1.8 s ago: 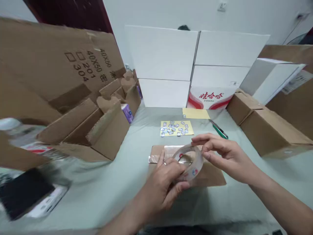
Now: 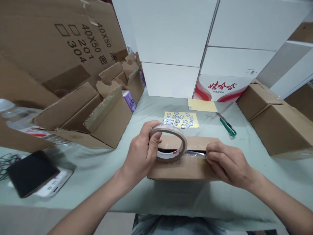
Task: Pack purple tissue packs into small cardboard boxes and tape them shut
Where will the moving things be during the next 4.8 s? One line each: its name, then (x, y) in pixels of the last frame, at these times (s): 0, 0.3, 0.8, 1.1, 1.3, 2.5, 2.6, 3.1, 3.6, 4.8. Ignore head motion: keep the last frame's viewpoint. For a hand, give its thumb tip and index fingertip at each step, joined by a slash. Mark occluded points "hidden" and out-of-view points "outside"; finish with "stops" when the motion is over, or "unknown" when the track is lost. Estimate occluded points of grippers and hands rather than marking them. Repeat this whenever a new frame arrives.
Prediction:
clear tape roll: (168, 144) (170, 140) (179, 140) (181, 142) (182, 142) (166, 140) (168, 138) (169, 139) (169, 143) (150, 119)
green utility knife: (227, 125) (227, 125) (227, 125) (227, 125) (227, 125) (227, 125) (227, 125) (225, 121) hidden (215, 125)
left hand: (160, 129)/(161, 126) (165, 125)/(164, 125) (177, 132)/(181, 129) (177, 137)/(183, 137) (179, 138)/(184, 136) (161, 137)/(161, 136) (161, 137)/(162, 132) (159, 139)/(161, 138) (158, 148)/(156, 143) (145, 113)/(147, 118)
right hand: (212, 158)/(207, 163) (210, 155)/(206, 161) (210, 159)/(206, 165) (208, 160)/(205, 165) (206, 161)/(201, 162) (199, 198)/(183, 159) (218, 174)/(201, 154) (223, 123)/(226, 124) unknown

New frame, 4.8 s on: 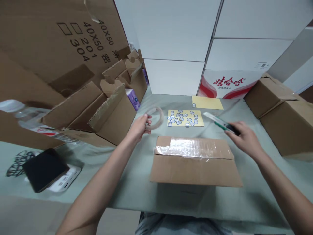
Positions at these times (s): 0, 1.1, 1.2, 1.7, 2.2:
clear tape roll: (154, 117) (155, 129) stops
green utility knife: (223, 124) (209, 132) stops
small cardboard box: (195, 162) (197, 164) (199, 167) (199, 162) (176, 170)
small blue-and-white label sticker: hidden (188, 124) (188, 124) (188, 124) (213, 164)
left hand: (149, 111)/(151, 117) (205, 206)/(197, 152) (212, 194)/(204, 148) (213, 182)/(208, 140) (148, 189)/(165, 127)
right hand: (227, 132)/(226, 127) (186, 125)/(186, 123) (185, 125)/(187, 124) (186, 123)/(191, 124) (213, 152)/(216, 156)

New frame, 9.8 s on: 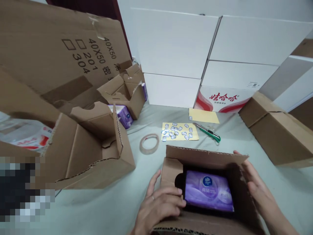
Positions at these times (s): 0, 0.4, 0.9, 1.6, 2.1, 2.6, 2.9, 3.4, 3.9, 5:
clear tape roll: (149, 143) (149, 143) (149, 143) (149, 143) (149, 143) (148, 145) (143, 138) (178, 140) (193, 137) (201, 152)
small cardboard box: (205, 193) (199, 193) (199, 195) (193, 175) (204, 174) (200, 172) (198, 171) (206, 184) (199, 184) (195, 182)
small cardboard box: (86, 150) (86, 150) (86, 150) (86, 150) (86, 150) (86, 150) (86, 150) (86, 150) (86, 150) (133, 132)
left hand: outside/(182, 218) (157, 211)/(161, 207) (154, 196)/(166, 187) (143, 163)/(147, 150) (146, 160)/(148, 147) (145, 154)/(149, 153) (145, 139)/(149, 140) (186, 158)/(193, 145) (187, 152)/(183, 138) (133, 150)/(137, 150)
right hand: (246, 178)/(236, 155) (225, 174)/(222, 165) (246, 184)/(225, 181) (220, 176)/(214, 162) (227, 172)/(224, 164) unknown

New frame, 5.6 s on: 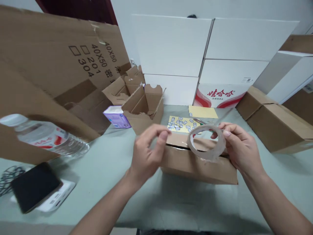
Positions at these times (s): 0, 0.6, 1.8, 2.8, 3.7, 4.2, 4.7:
clear tape roll: (206, 142) (195, 120) (185, 134) (180, 133) (177, 136) stops
green utility knife: (200, 122) (200, 122) (200, 122) (200, 122) (205, 124) (207, 131) (210, 149)
small cardboard box: (198, 159) (198, 159) (193, 155) (192, 156) (196, 151) stops
left hand: (166, 128)/(170, 131) (182, 124)/(184, 135) (177, 125)/(180, 122) (179, 122)/(177, 125) (168, 129)/(170, 131) (166, 128)/(169, 130) (165, 130)/(167, 132)
right hand: (222, 130)/(223, 136) (219, 136)/(218, 139) (211, 157)/(204, 159) (193, 191)/(192, 150) (204, 126)/(206, 124) unknown

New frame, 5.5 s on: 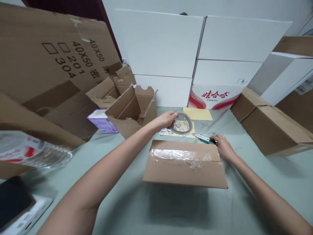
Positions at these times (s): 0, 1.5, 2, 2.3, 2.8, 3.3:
clear tape roll: (181, 123) (207, 133) stops
green utility knife: (206, 139) hidden (213, 144) stops
small cardboard box: (186, 164) (162, 178) (155, 181) (156, 177) (167, 185) (166, 184)
small blue-and-white label sticker: hidden (192, 135) (184, 137) (182, 138) (198, 203) (191, 189)
left hand: (181, 113)/(179, 119) (137, 191)/(172, 155) (162, 223)/(182, 163) (159, 202)/(184, 161) (147, 207)/(177, 155) (149, 207)/(178, 153)
right hand: (209, 141)/(208, 139) (190, 135)/(190, 131) (182, 136)/(184, 133) (179, 137)/(182, 136) (205, 192)/(213, 209) (194, 178)/(197, 177)

